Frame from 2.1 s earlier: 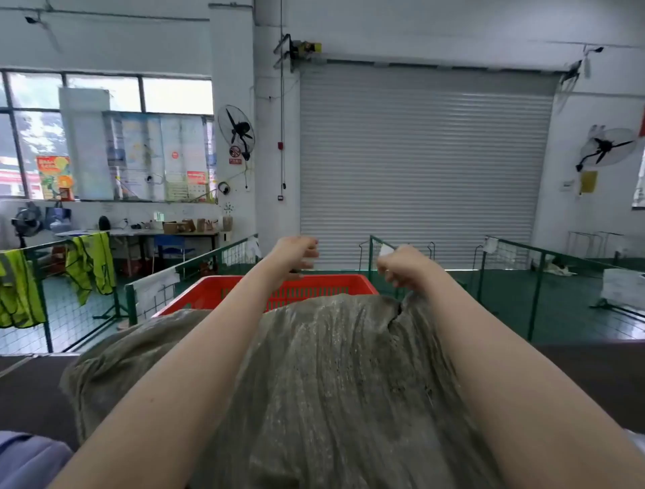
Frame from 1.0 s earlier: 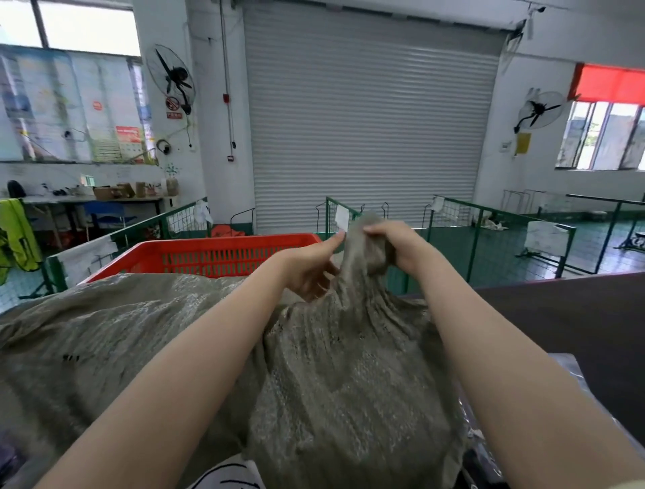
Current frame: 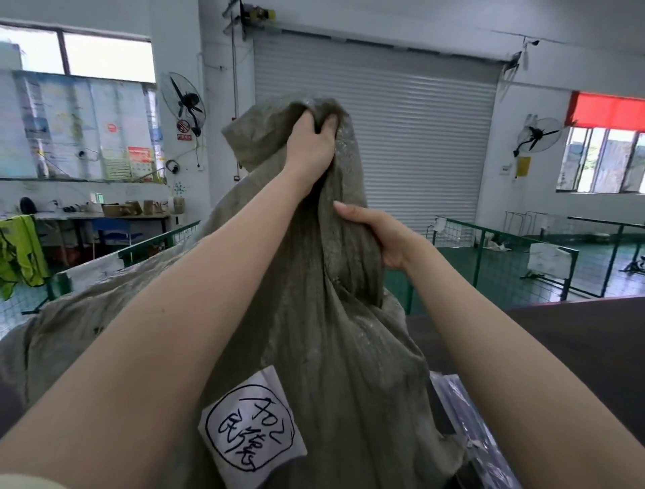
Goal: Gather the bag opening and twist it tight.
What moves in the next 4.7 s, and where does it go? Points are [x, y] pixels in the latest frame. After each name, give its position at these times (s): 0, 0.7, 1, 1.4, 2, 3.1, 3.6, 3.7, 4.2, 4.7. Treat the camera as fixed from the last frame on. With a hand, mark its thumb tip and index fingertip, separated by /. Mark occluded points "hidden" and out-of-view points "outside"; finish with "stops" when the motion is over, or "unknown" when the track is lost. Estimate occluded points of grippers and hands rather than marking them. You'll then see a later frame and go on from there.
gray-green woven sack: [297, 338] [303, 339] [300, 338] [298, 321] [300, 334] [303, 313] [297, 309] [295, 312] [296, 306] [305, 288]
left hand: [332, 117]/[330, 115] [311, 185]/[324, 239] [297, 187]/[315, 211] [276, 151]/[283, 147] [315, 159]/[324, 160] [298, 172]/[300, 157] [284, 146]/[297, 138] [270, 150]/[273, 158] [279, 160]/[284, 168] [319, 122]/[323, 139]
right hand: [332, 210]/[321, 226] [335, 218]/[316, 206] [330, 221]/[309, 210] [319, 243]/[313, 227] [314, 213]/[316, 199] [337, 208]/[324, 207] [346, 182]/[332, 194] [349, 172]/[317, 181] [346, 185]/[323, 185] [289, 204]/[284, 195]

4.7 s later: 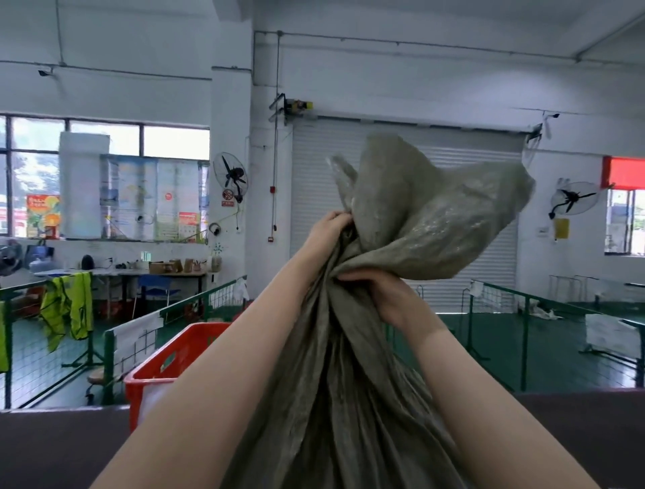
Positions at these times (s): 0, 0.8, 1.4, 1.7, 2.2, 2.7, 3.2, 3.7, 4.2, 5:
gray-green woven sack: [348, 368] [328, 359] [324, 377] [320, 408] [330, 420] [302, 470] outside outside outside outside
left hand: [361, 212]/[364, 224] [307, 228]/[313, 236] [331, 234]/[326, 266] [350, 278]/[343, 277] [339, 276]/[328, 270] [313, 324]/[301, 326] [306, 368]/[302, 362] [315, 360]/[310, 353] [302, 408]/[301, 405] [328, 371]/[329, 359]
right hand: [333, 284]/[330, 276] [336, 254]/[331, 256] [321, 257]/[316, 260] [302, 250]/[301, 253] [320, 311]/[313, 325] [292, 328]/[296, 325] [295, 338]/[290, 348] [301, 382]/[305, 363] [302, 380]/[308, 366] [312, 347]/[293, 381]

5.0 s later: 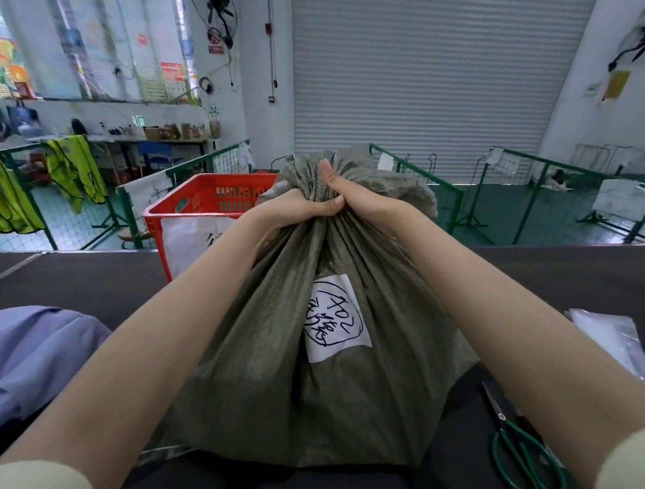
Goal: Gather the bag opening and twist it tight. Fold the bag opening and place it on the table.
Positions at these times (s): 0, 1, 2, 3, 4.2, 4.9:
gray-green woven sack: [317, 338] [333, 333] [302, 357] [216, 351] [291, 344] [313, 351]
left hand: [340, 194]/[340, 186] [340, 203]/[329, 197] [355, 239]/[335, 223] [369, 361]/[364, 351] [443, 332]/[415, 346] [433, 323]/[436, 331]
right hand: [323, 169]/[304, 202] [372, 249]/[381, 255] [360, 306]/[357, 319] [360, 393]/[352, 395] [468, 350]/[447, 352] [440, 353]/[459, 363]

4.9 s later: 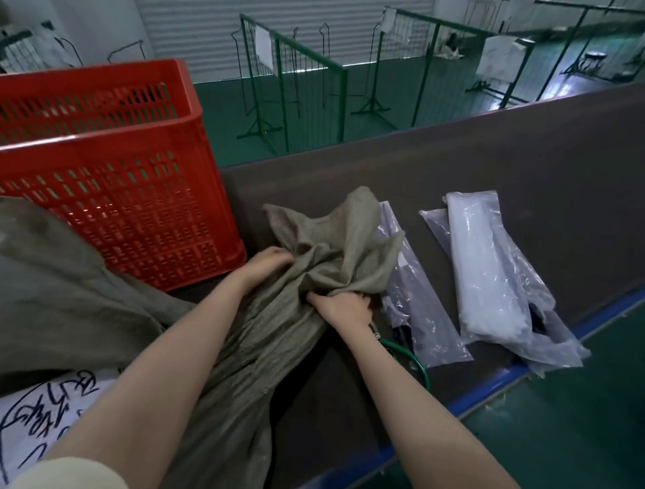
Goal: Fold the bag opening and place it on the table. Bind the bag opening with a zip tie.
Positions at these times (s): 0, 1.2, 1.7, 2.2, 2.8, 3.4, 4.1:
gray-green woven sack: [141, 343] [168, 353] [170, 363] [170, 363] [63, 392] [56, 368] outside
black zip tie: hidden hidden hidden [376, 414] [329, 412] [316, 475] [266, 388]
left hand: [297, 259]/[303, 266] [353, 293]/[349, 263] [373, 346]/[398, 322] [386, 338]/[397, 340] [314, 350]/[306, 318] [243, 343]/[223, 321] [232, 329]/[232, 327]
right hand: [306, 293]/[335, 291] [406, 330]/[401, 330] [404, 338]/[414, 346] [359, 441]/[369, 442] [333, 379]/[326, 396] [297, 443]/[291, 472] [232, 333]/[229, 332]

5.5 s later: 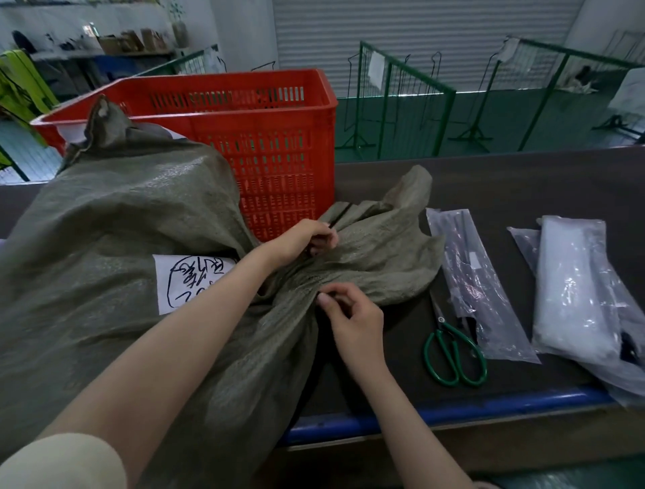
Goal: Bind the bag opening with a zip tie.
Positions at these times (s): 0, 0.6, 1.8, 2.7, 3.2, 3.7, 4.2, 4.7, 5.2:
black zip tie: [322, 277] [330, 274] [328, 279] [329, 299] [322, 306] [317, 303] [312, 306] [315, 304] [316, 304]
left hand: [332, 229]/[334, 248] [334, 266]/[312, 269] [336, 267]/[322, 276] [329, 295]/[334, 296] [318, 302]/[321, 296] [304, 295]/[310, 295] stops
right hand: [318, 296]/[315, 292] [326, 282]/[330, 277] [319, 287]/[327, 284] [336, 297]/[329, 296] [325, 305]/[328, 321] [331, 300]/[326, 335] [311, 299]/[315, 311] [319, 299]/[324, 312] [320, 300]/[325, 312]

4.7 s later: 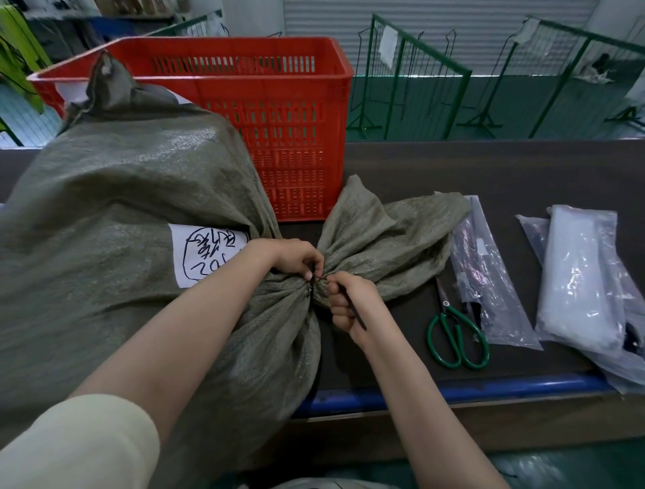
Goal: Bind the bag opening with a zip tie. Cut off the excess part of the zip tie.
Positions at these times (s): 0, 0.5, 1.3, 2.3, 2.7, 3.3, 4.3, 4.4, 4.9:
black zip tie: [321, 282] [322, 282] [314, 287] [308, 219] [312, 232] [313, 232] [309, 278] stops
green-handled scissors: [453, 330] [453, 330] [453, 320] [387, 285] [360, 266] [359, 264] [460, 319] [455, 317] [475, 319]
left hand: [310, 277]/[317, 279] [310, 277]/[316, 277] [321, 285]/[347, 281] [319, 246]/[308, 244] [320, 249]/[308, 244] [322, 247]/[310, 242] [437, 320]/[434, 327] [433, 315]/[430, 323] [425, 299]/[414, 305]
right hand: [327, 276]/[333, 289] [329, 277]/[335, 289] [438, 341]/[470, 331] [379, 301]/[394, 287] [357, 278]/[366, 263] [355, 270]/[360, 249] [458, 324]/[467, 330] [454, 321]/[463, 326] [421, 302]/[423, 308]

